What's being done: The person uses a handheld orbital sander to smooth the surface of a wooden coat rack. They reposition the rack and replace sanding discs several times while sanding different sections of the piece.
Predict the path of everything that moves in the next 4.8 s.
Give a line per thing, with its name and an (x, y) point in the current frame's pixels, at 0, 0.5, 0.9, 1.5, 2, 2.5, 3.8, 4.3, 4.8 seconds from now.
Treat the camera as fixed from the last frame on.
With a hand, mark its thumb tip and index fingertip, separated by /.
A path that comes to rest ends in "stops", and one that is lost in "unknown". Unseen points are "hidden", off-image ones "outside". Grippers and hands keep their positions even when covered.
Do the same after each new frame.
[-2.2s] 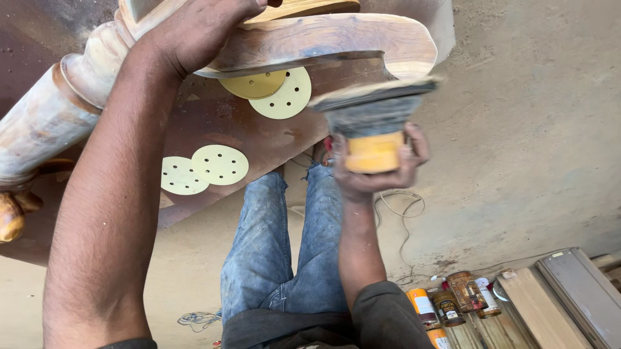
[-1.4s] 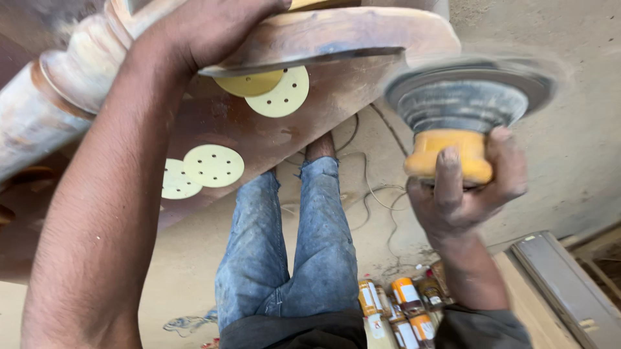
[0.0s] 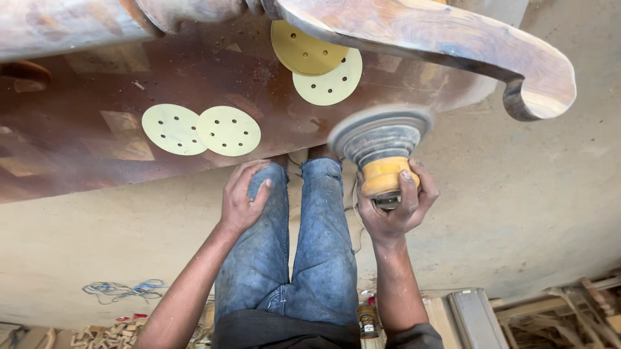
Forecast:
yellow and grey orbital sander: (383, 157) (416, 88) (293, 53) (390, 53) (408, 75) (425, 91) (400, 101) (352, 68) (395, 104)
wooden coat rack: (29, 24) (29, 24) outside outside outside hidden outside outside outside
air hose with red tape: (374, 169) (333, 152) (322, 160) (305, 217) (282, 211) (301, 199) (356, 165) (300, 180) (319, 183)
left hand: (267, 177)/(264, 160) (125, 100)/(82, 72) (93, 40)/outside (114, 45)/outside (137, 47)/outside unknown
right hand: (364, 173)/(404, 173) (375, 101)/(424, 115) (269, 64)/(301, 76) (395, 78)/(455, 18) (404, 94)/(434, 39) (419, 98)/(434, 69) (386, 86)/(448, 90) (343, 83)/(390, 89) (379, 98)/(434, 98)

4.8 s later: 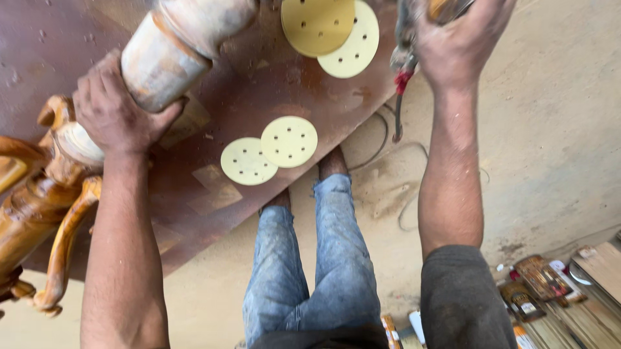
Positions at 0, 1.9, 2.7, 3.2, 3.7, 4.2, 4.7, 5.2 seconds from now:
yellow and grey orbital sander: (437, 10) (382, 68) (342, 138) (357, 102) (274, 157) (310, 217) (352, 190) (366, 144)
wooden coat rack: (56, 170) hidden hidden (137, 102) (137, 102) (139, 115) (143, 123) (162, 109)
air hose with red tape: (397, 136) (367, 170) (386, 184) (397, 193) (332, 231) (342, 241) (349, 250) (353, 217)
right hand: (416, 20)/outside (363, 91)/(404, 63) (343, 158)/(359, 124) (361, 121)/(366, 71) (290, 176)/(271, 141) (318, 236)/(319, 214) (351, 210)/(375, 184) (364, 166)/(394, 125)

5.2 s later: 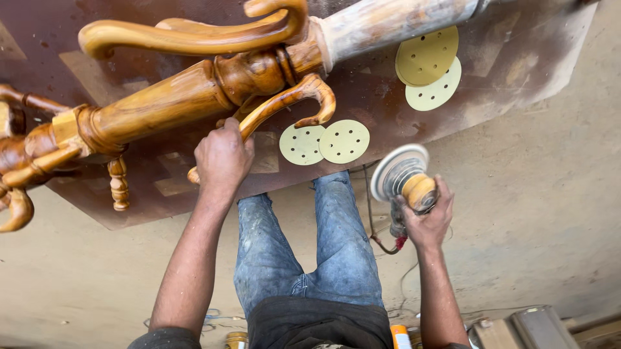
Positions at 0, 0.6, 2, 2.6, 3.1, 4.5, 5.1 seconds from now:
yellow and grey orbital sander: (408, 182) (397, 88) (522, 244) (390, 259) outside outside outside
wooden coat rack: (238, 80) (259, 70) (221, 72) stops
air hose with red tape: (375, 238) (383, 234) (344, 288) hidden hidden hidden hidden
left hand: (254, 136)/(235, 131) (166, 92)/(129, 72) (465, 308)/(499, 323) (378, 308)/(367, 303) outside outside outside
right hand: (398, 200)/(439, 177) (400, 110)/(427, 38) (484, 265)/outside (377, 263)/(445, 220) outside outside outside

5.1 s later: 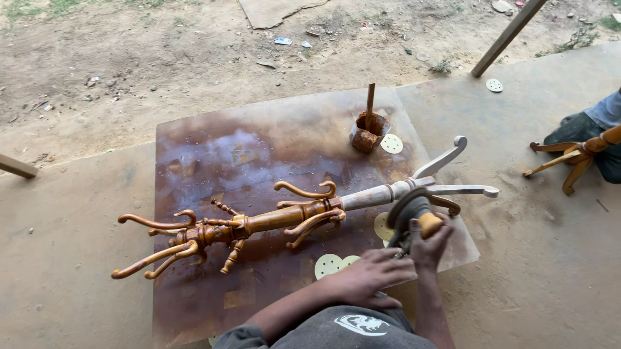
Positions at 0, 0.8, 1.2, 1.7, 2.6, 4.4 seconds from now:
yellow and grey orbital sander: (415, 216) (460, 259) (458, 251) (449, 245) (448, 232) (359, 203)
left hand: (393, 310)/(412, 278) (424, 298)/(450, 280) (428, 282)/(452, 271) (425, 277)/(444, 267) (430, 269)/(445, 256) (275, 231)/(271, 233)
right hand: (411, 219)/(438, 212) (455, 262)/(487, 270) (448, 254)/(483, 262) (439, 250)/(482, 254) (446, 237)/(470, 235) (363, 209)/(361, 188)

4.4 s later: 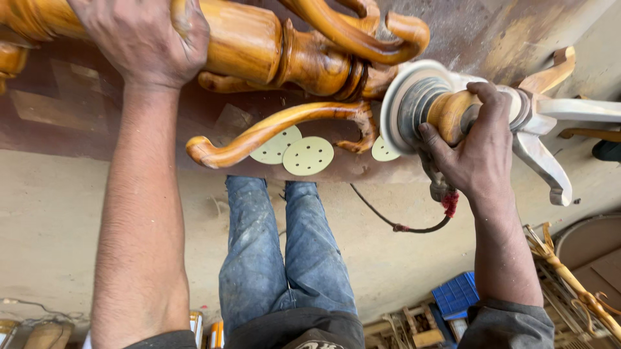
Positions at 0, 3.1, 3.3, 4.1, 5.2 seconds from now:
yellow and grey orbital sander: (435, 111) (421, 99) (418, 100) (460, 310) outside
air hose with red tape: (399, 228) (391, 244) (395, 243) (309, 291) outside
right hand: (426, 129)/(478, 87) (419, 100)/(458, 54) (414, 103)/(451, 57) (459, 335)/(487, 318) outside

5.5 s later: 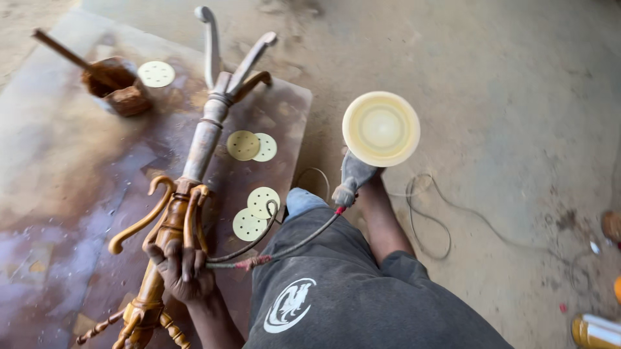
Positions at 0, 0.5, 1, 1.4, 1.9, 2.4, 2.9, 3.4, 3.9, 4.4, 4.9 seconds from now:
yellow and grey orbital sander: (379, 133) (346, 156) (311, 143) (309, 147) (341, 149) (466, 120) (440, 130) (451, 130) (465, 142) (440, 134) (432, 133)
air hose with red tape: (252, 263) (273, 192) (268, 204) (266, 201) (263, 200) (308, 213) (309, 227) (314, 232) (324, 229) (318, 226) (316, 227)
left hand: (170, 253)/(153, 242) (308, 212)/(305, 183) (324, 204)/(305, 186) (321, 206)/(300, 191) (320, 204)/(316, 181) (261, 204)/(274, 208) (275, 225)/(287, 225) (287, 240)/(302, 242) (278, 236)/(290, 245) (276, 233)/(287, 241) (273, 231)/(284, 238)
right hand: (379, 129)/(360, 113) (367, 144)/(345, 130) (349, 153)/(335, 136) (339, 149)/(337, 144) (340, 136)/(331, 127) (469, 124)/(512, 123) (452, 132)/(490, 121) (472, 134)/(500, 123) (462, 146)/(513, 148) (437, 141)/(484, 136) (429, 142)/(476, 133)

